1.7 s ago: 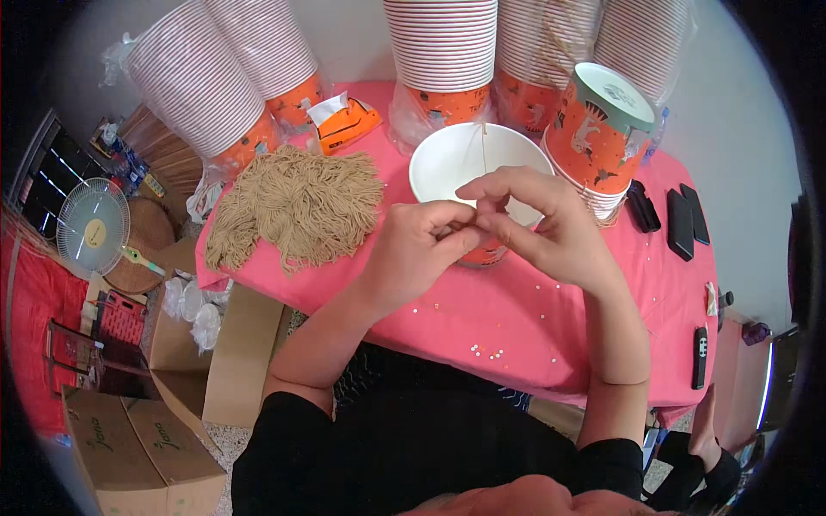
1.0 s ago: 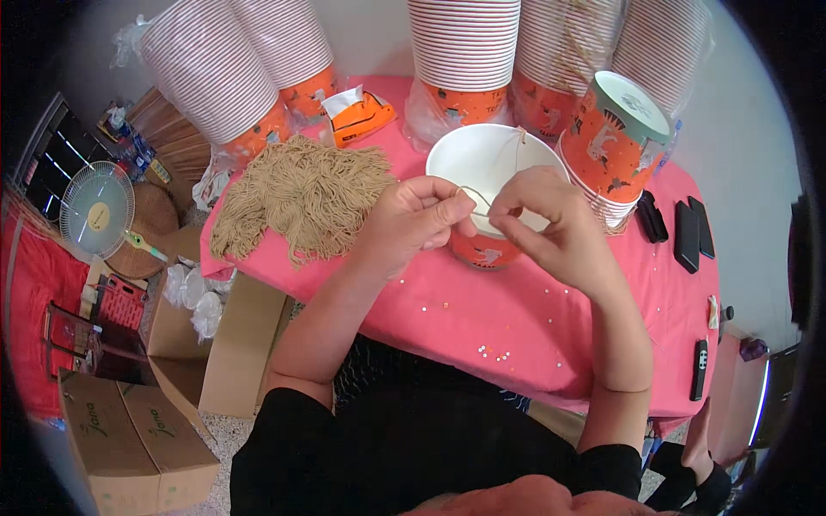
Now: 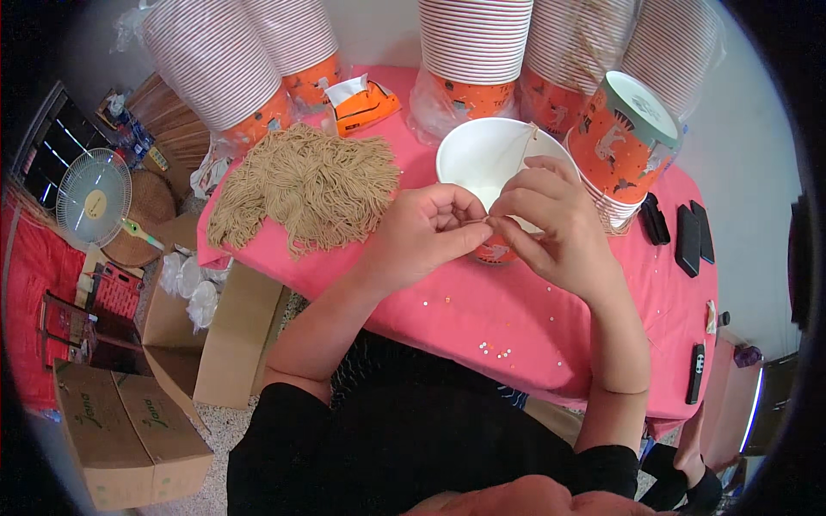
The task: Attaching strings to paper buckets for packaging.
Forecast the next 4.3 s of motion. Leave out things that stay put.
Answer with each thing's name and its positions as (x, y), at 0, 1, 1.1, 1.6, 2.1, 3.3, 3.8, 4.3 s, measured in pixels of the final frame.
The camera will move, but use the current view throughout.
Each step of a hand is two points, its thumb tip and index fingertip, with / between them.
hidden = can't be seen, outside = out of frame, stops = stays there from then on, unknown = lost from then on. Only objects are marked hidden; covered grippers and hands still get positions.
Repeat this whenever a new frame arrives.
tan string: (492, 214) (490, 216) (486, 217) (482, 214) (490, 210) (513, 200) (499, 216) (559, 193)
left hand: (484, 226)/(484, 220) (474, 222)/(474, 214) (474, 221)/(474, 217) (465, 211)/(469, 213) (472, 213)/(481, 209) (499, 215)/(498, 203) (481, 235)/(481, 221) (470, 230)/(472, 221)
right hand: (503, 223)/(506, 216) (496, 232)/(503, 228) (495, 230)/(498, 225) (493, 225)/(494, 213) (504, 217)/(509, 215) (522, 210)/(527, 202) (513, 239)/(517, 219) (611, 173)/(618, 165)

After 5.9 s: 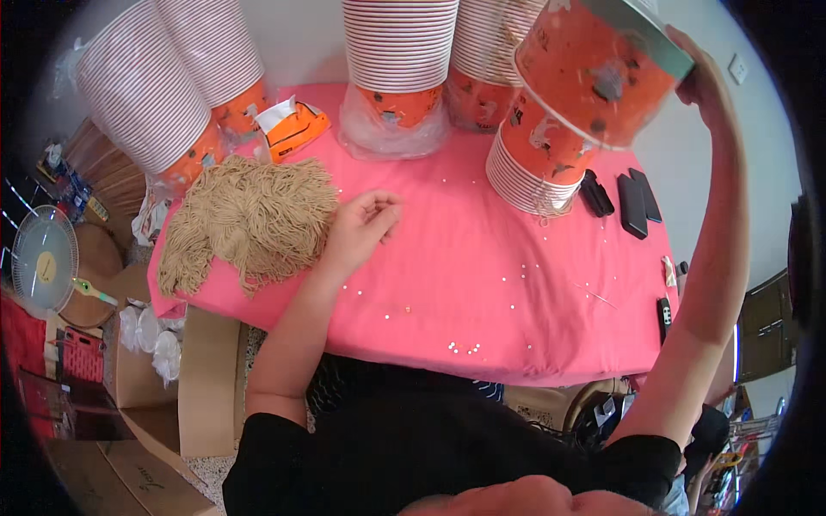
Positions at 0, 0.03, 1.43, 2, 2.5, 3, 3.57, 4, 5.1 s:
orange paper bucket: (599, 67) (595, 62) (546, 115) stops
orange paper bucket: hidden hidden hidden hidden outside (462, 11) (448, 186) stops
left hand: (394, 211)/(398, 203) (395, 214)/(399, 206) (429, 263)/(429, 251) (397, 173)/(380, 142) (416, 94)/(330, 59) (369, 100)/(346, 72) (323, 202)/(317, 198) (387, 235)/(389, 227) (440, 233)/(423, 229)
right hand: (681, 38)/(660, 37) (676, 33)/(656, 37) (617, 89)/(620, 106) outside outside (582, 1)/(579, 4) (490, 227)/(499, 213) (477, 236)/(480, 214) (449, 218)/(443, 222)

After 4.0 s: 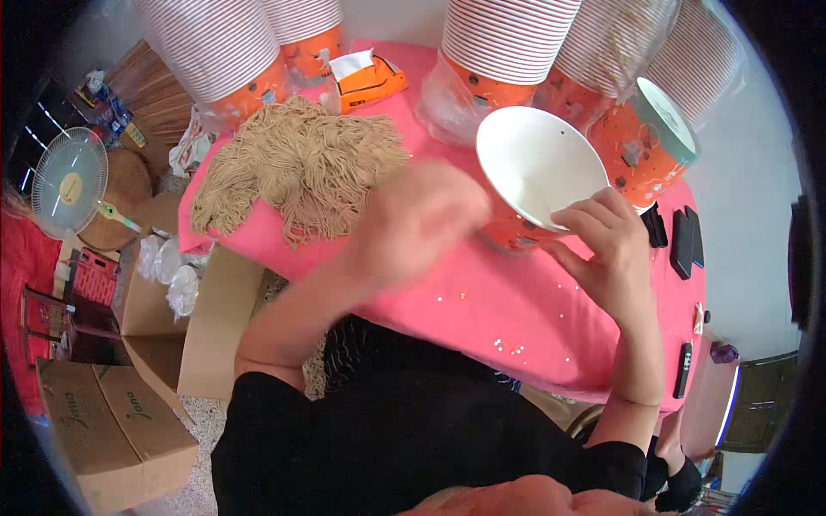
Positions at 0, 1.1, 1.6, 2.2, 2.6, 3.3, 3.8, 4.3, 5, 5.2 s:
orange paper bucket: (538, 178) (537, 176) (558, 197) (557, 184) (584, 213) (583, 207) (557, 183) stops
tan string: hidden hidden (523, 160) (577, 202) (600, 275) (565, 276) (538, 208) (543, 193) (554, 205) (556, 218)
left hand: (469, 216)/(473, 209) (519, 227)/(503, 218) (390, 161)/(389, 150) (483, 228)/(504, 218) (452, 279)/(475, 286) (505, 260)/(519, 256) (533, 200)/(537, 187) (531, 192)/(533, 194) (528, 201)/(529, 199) (534, 210)/(539, 204)
right hand: (556, 240)/(567, 219) (531, 214)/(524, 216) (629, 169)/(625, 166) (736, 172)/(725, 157) (744, 206)/(739, 196) (623, 267)/(626, 254) (576, 204)/(575, 201) (571, 204)/(579, 189) (585, 212)/(596, 206) (572, 227)/(585, 217)

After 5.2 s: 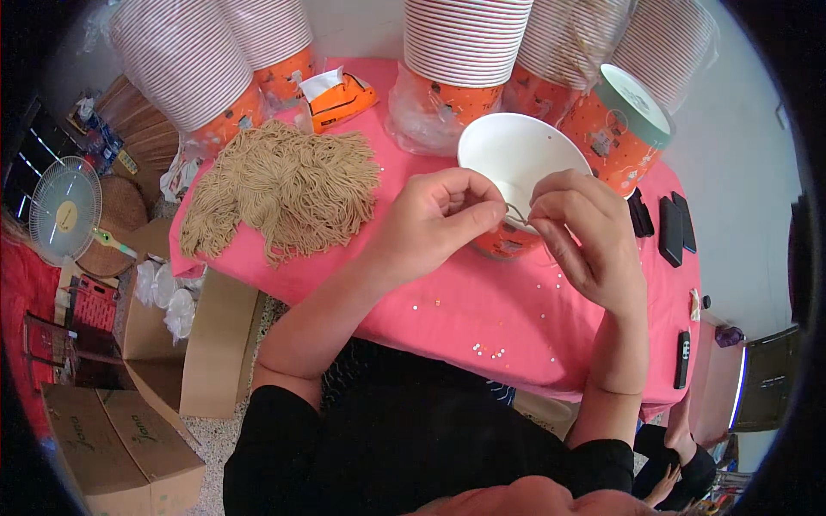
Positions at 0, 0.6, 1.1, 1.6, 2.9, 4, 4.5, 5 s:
orange paper bucket: (519, 181) (521, 178) (520, 176) (520, 177) (522, 179) (526, 179) (536, 190) (539, 183)
tan string: (518, 217) (511, 218) (501, 214) (506, 220) (499, 205) (519, 204) (593, 192) (606, 188)
left hand: (496, 211)/(502, 205) (506, 223)/(511, 217) (493, 225)/(497, 207) (493, 219)/(494, 211) (481, 204)/(488, 195) (508, 202)/(504, 192) (497, 218)/(498, 210) (529, 274)/(553, 247)
right hand: (534, 225)/(545, 212) (511, 214)/(530, 212) (508, 213)/(524, 211) (508, 215)/(520, 225) (511, 211)/(517, 205) (525, 213)/(532, 204) (673, 181)/(648, 201) (672, 185)/(646, 193)

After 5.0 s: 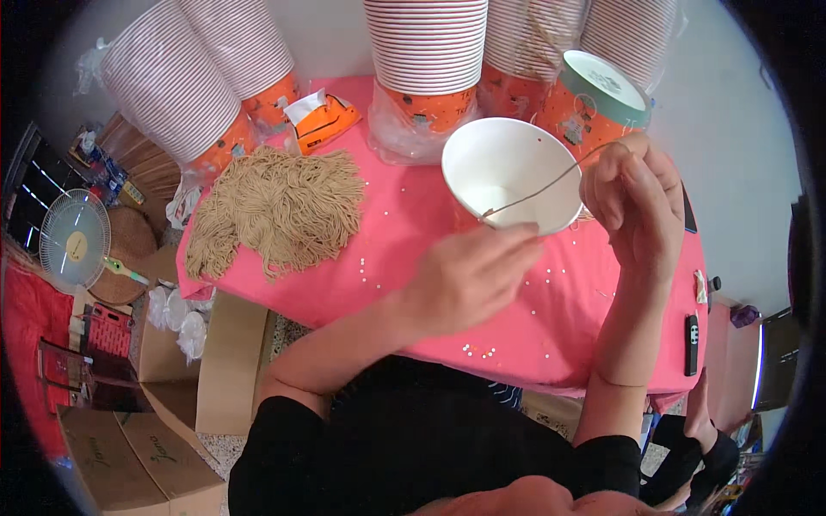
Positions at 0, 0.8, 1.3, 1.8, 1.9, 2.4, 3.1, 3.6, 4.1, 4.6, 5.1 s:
orange paper bucket: (508, 178) (449, 161) (449, 161) (449, 161) (449, 161) (456, 151) (491, 178) (502, 185) (502, 183) (501, 181) (491, 174)
tan string: (565, 172) (503, 142) (509, 146) (483, 149) (491, 147) (503, 146) (511, 166) (526, 167) (521, 163) (514, 161) (508, 159)
left hand: (510, 270)/(529, 240) (490, 240)/(493, 204) (503, 240)/(511, 237) (472, 213)/(461, 188) (473, 211)/(465, 186) (466, 226)/(468, 218) (465, 267)/(470, 266) (460, 269)/(474, 268) unknown
right hand: (636, 157)/(609, 170) (581, 129)/(554, 133) (571, 133)/(546, 135) (502, 228)/(490, 193) (497, 227)/(490, 212) (549, 202)/(547, 187) (526, 241)/(520, 237) (523, 244)/(517, 241) (525, 251)/(519, 248) unknown

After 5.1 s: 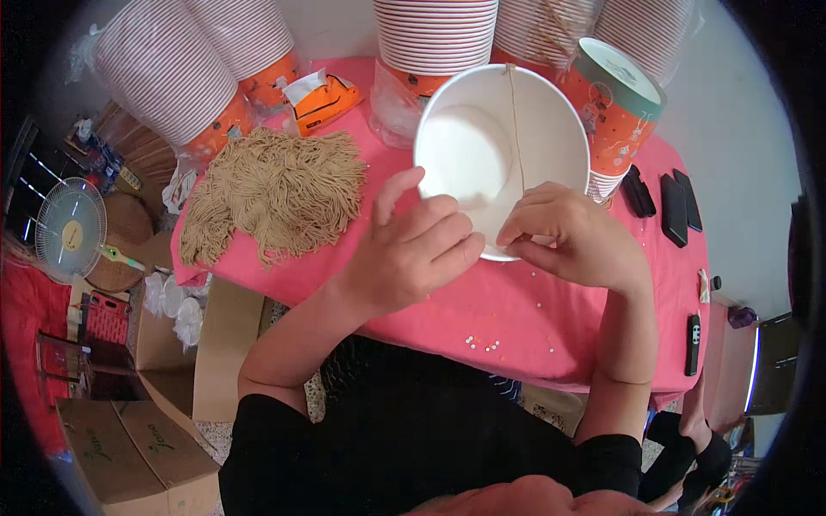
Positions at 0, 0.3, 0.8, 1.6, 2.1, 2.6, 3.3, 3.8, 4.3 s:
tan string: (518, 144) (508, 145) (502, 146) (485, 209) (486, 194) (493, 183) (506, 188) (491, 181) (493, 193)
left hand: (457, 248)/(467, 244) (460, 221)/(471, 206) (473, 241)/(489, 235) (390, 143)/(397, 133) (477, 186)/(470, 161) (474, 196)/(476, 185) (488, 206)/(490, 204) (479, 186)/(483, 188) (469, 197)/(475, 194)
right hand: (523, 249)/(514, 241) (515, 230)/(504, 218) (501, 227)/(489, 202) (530, 218)/(523, 209) (513, 194)/(503, 178) (514, 181)/(514, 170) (518, 185)/(502, 162) (519, 194)/(517, 185) (520, 195)/(522, 188)

